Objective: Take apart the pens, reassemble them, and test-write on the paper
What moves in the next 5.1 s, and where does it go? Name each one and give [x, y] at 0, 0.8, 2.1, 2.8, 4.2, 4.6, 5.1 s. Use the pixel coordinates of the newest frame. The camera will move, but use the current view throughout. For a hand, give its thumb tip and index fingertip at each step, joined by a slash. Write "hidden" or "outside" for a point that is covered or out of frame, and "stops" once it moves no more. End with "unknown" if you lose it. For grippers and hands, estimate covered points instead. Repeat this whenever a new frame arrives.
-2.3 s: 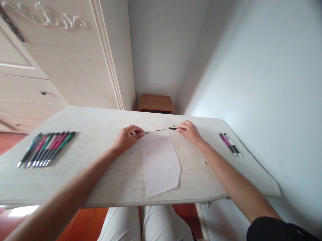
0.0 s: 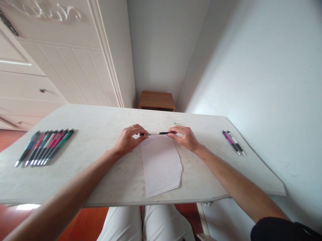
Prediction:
white pen barrel with refill: [149, 135] [153, 130] [153, 132] [154, 132] [152, 129] stops
left hand: [148, 135]/[149, 134] [150, 131]/[148, 131] [149, 128]/[143, 140] [150, 131]/[149, 132] [150, 132]/[147, 126] [146, 127]/[146, 130] [144, 125]/[144, 133]

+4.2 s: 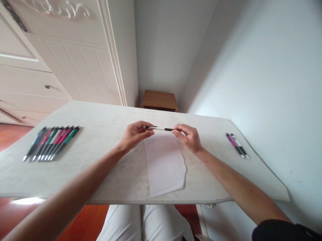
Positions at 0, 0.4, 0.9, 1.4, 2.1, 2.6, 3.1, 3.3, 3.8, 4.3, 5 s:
left hand: [156, 132]/[152, 126] [151, 127]/[150, 130] [150, 124]/[149, 133] [151, 125]/[152, 130] [153, 128]/[153, 130] [152, 126]/[149, 136] [152, 125]/[154, 131] [154, 132]/[153, 132] [154, 128]/[154, 134] [152, 124]/[152, 133] [154, 134]/[153, 130]

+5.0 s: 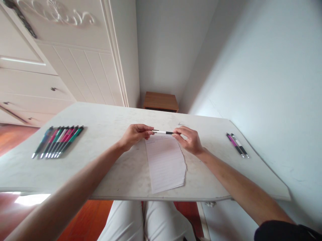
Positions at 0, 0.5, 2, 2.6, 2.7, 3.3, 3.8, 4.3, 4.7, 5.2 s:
black pen grip section: [170, 133] [171, 130] [170, 132] [169, 133] [168, 133] [169, 133] [167, 132] [165, 129] stops
small silver pen tip: [180, 124] [180, 124] [180, 124] [180, 124] [180, 124] [180, 124] [180, 124] [180, 124] [181, 124] [174, 128]
left hand: [154, 133]/[154, 130] [153, 128]/[154, 124] [155, 133]/[155, 137] [155, 134]/[155, 133] [156, 135]/[155, 132] [156, 129]/[155, 133] [153, 129]/[152, 129] [150, 128]/[150, 128] stops
right hand: [174, 135]/[173, 135] [174, 132]/[174, 133] [172, 133]/[173, 135] [171, 135]/[171, 134] [171, 135]/[171, 134] [173, 134]/[173, 134] [174, 134]/[175, 123] [181, 125]/[176, 122] [182, 125]/[177, 124] [175, 128]/[174, 130]

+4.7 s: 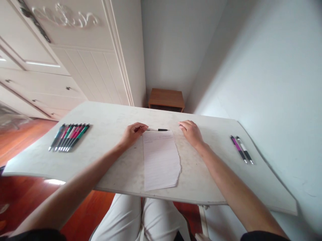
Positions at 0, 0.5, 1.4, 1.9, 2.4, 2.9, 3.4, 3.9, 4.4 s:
small silver pen tip: [180, 125] [171, 130] [169, 130] [171, 132] [171, 134] [172, 131] stops
left hand: [147, 128]/[148, 129] [147, 127]/[148, 130] [148, 128]/[150, 131] [151, 134]/[150, 130] [151, 133]/[149, 132] [150, 129]/[153, 132] [155, 138]/[154, 130] [153, 133]/[153, 128] [151, 129]/[153, 130]
right hand: [182, 126]/[177, 124] [173, 130]/[172, 131] [170, 134]/[170, 134] [171, 134]/[171, 133] [170, 135]/[170, 136] [172, 131]/[172, 135] stops

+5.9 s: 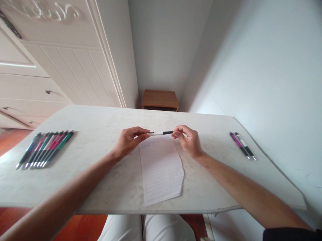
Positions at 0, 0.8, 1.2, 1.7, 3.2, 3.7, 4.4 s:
white pen barrel with refill: [157, 133] [157, 133] [154, 130] [152, 136] [171, 130] [166, 136] [165, 136]
black pen grip section: [167, 133] [168, 132] [164, 133] [160, 142] [163, 146] [162, 158] [162, 159]
small silver pen tip: [174, 132] [175, 131] [171, 135] hidden [160, 152] [160, 165] [160, 165]
left hand: [150, 135]/[149, 133] [151, 138]/[149, 131] [145, 128]/[144, 128] [149, 133]/[150, 134] [139, 133]/[141, 133] stops
right hand: [174, 131]/[174, 135] [175, 130]/[175, 135] [170, 135]/[170, 136] [160, 143]/[157, 133] [175, 117]/[171, 124] [166, 124]/[163, 132] [165, 126]/[159, 131]

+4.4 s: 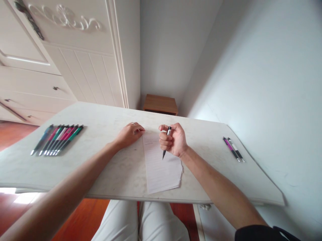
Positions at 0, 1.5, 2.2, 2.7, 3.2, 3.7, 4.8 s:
black pen grip section: [165, 153] [167, 149] [166, 151] [167, 152] [168, 150] [168, 143] [160, 139]
small silver pen tip: [163, 158] [165, 155] [164, 156] [165, 157] [167, 155] [165, 148] [156, 141]
right hand: [169, 125]/[164, 129] [175, 123]/[167, 123] [174, 124]/[167, 125] [171, 124]/[165, 126] [172, 123]/[164, 126] [169, 126]/[168, 122] [158, 139]/[159, 141]

